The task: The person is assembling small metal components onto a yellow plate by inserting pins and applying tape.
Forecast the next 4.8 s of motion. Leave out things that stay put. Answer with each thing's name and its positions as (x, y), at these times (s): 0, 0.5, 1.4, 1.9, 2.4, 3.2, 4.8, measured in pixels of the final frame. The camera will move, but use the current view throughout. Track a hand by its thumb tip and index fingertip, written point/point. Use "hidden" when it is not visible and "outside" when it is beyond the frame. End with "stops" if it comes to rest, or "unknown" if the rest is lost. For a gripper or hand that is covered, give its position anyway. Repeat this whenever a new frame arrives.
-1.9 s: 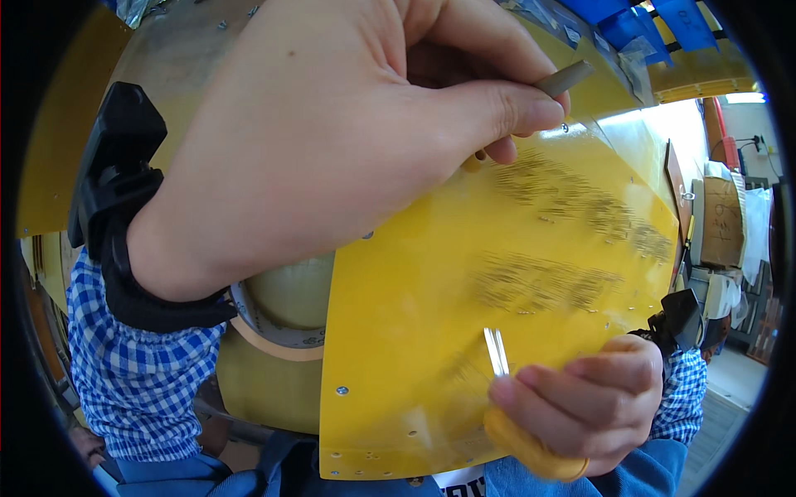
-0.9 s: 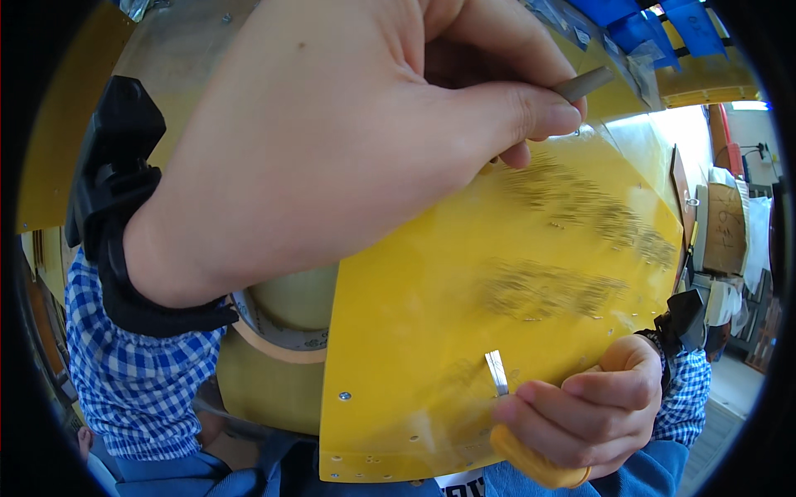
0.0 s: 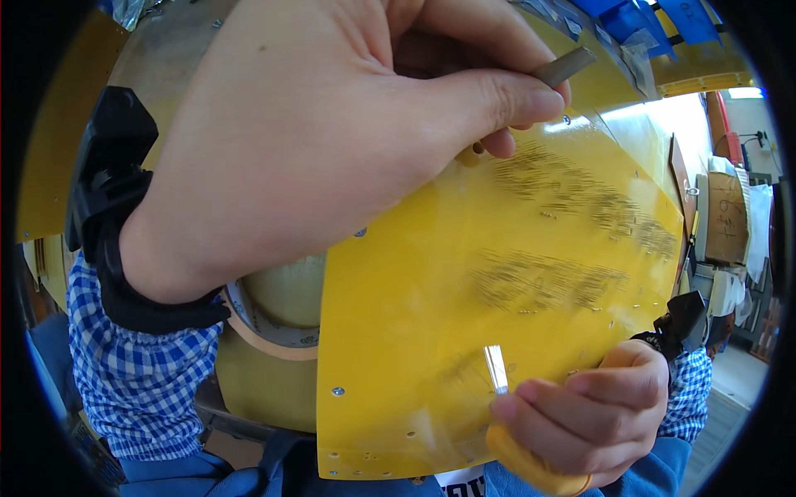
thick bundle of metal pins: (563, 67) (564, 68) (560, 66) (553, 71) (554, 72) (550, 77) (546, 67)
small bunch of shiny metal pins: (496, 370) (509, 376) (500, 377) (499, 359) (497, 367) (506, 357) (494, 395)
left hand: (516, 92)/(538, 77) (514, 95)/(536, 80) (513, 104)/(530, 81) (503, 99)/(527, 84) (517, 102)/(537, 85) (508, 108)/(529, 95) (507, 93)/(526, 76)
right hand: (514, 435)/(509, 433) (540, 425)/(518, 435) (537, 429)/(522, 432) (535, 415)/(519, 420) (530, 430)/(516, 424) (543, 414)/(523, 415) (542, 435)/(525, 443)

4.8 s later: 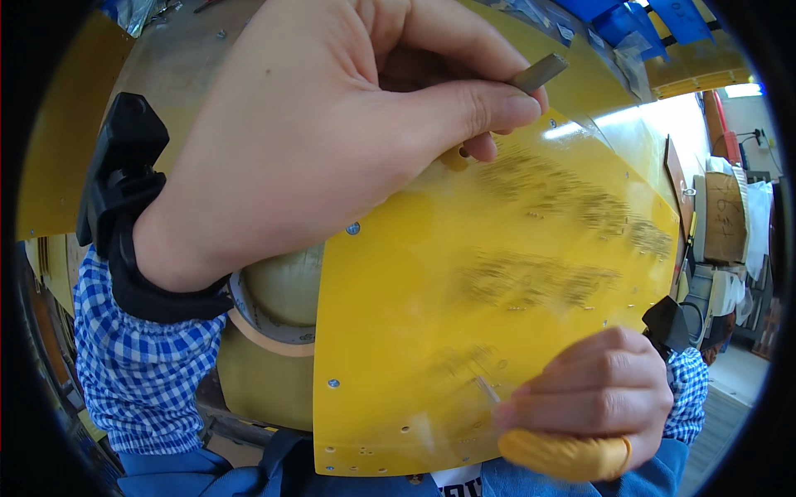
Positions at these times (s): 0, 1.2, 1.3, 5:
small bunch of shiny metal pins: (489, 391) (497, 386) (488, 382) (471, 373)
right hand: (537, 432)/(519, 440) (511, 443)/(502, 440) (508, 447)/(500, 440) (483, 435)/(469, 430)

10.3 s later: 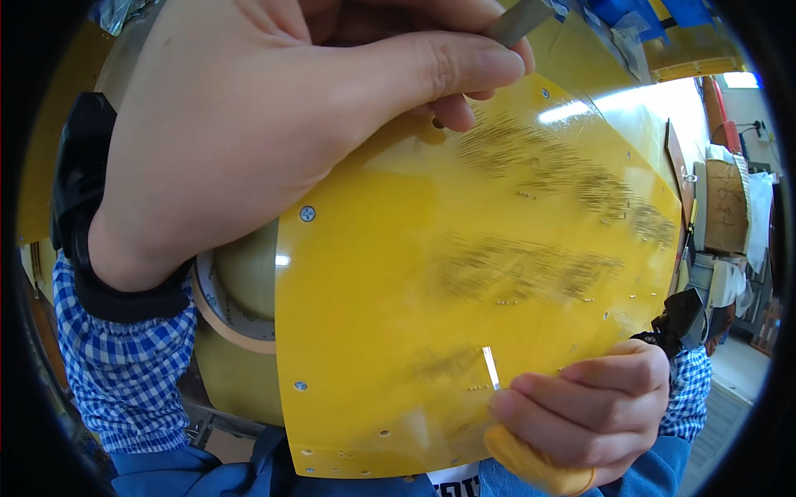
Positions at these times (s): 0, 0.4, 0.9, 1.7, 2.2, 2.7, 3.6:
thick bundle of metal pins: (519, 21) (488, 25) (502, 26) (652, 337) (675, 322) (560, 53) (563, 56)
small bunch of shiny metal pins: (491, 369) (476, 377) (478, 372) hidden hidden (508, 365) (501, 343)
left hand: (445, 55)/(474, 43) (422, 56)/(451, 46) (422, 50)/(450, 44) (619, 349)/(654, 329) (669, 355)/(656, 315) (536, 85)/(565, 82) (521, 87)/(547, 77)
right hand: (500, 439)/(513, 424) (494, 436)/(494, 432) (503, 437)/(496, 433) (651, 337)/(692, 356) (664, 326)/(712, 329) (547, 433)/(532, 421) (533, 400)/(518, 405)

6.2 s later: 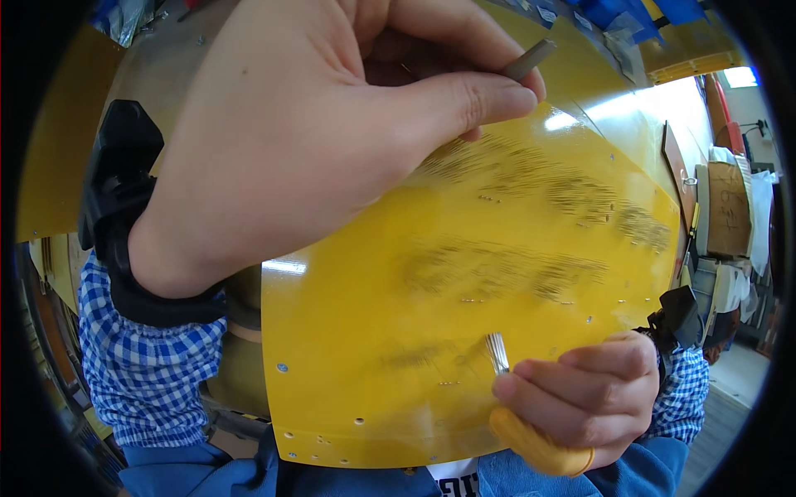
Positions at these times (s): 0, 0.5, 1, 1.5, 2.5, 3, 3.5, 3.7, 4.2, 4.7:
thick bundle of metal pins: (527, 61) (524, 61) (510, 77) (532, 92) (538, 70) (537, 66) (536, 68) (540, 69) (541, 60) (536, 56)
small bunch of shiny metal pins: (499, 354) (496, 369) (494, 352) (515, 399) (472, 364) (472, 387) (471, 345) (473, 386) (487, 381) (490, 374)
left hand: (497, 95)/(516, 86) (490, 94)/(510, 84) (473, 107)/(487, 97) (525, 126)/(536, 116) (500, 111)/(522, 94) (496, 104)/(518, 86) (495, 108)/(518, 90) (496, 102)/(519, 84) (509, 91)/(533, 83) (503, 95)/(524, 85)
right hand: (530, 405)/(508, 411) (534, 423)/(511, 423) (540, 425)/(521, 425) (538, 409)/(538, 429) (501, 428)/(485, 426) (510, 438)/(492, 443) (501, 422)/(483, 416) (518, 434)/(488, 441) (515, 432)/(493, 434) (523, 426)/(504, 428)

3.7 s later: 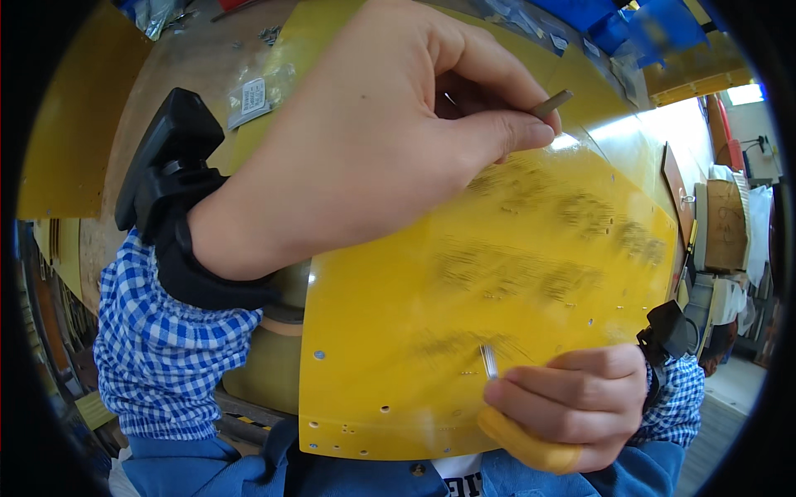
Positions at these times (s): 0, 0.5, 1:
small bunch of shiny metal pins: (489, 363) (500, 362) (503, 354)
right hand: (527, 405)/(501, 413) (524, 408)/(504, 409) (531, 401)/(514, 402)

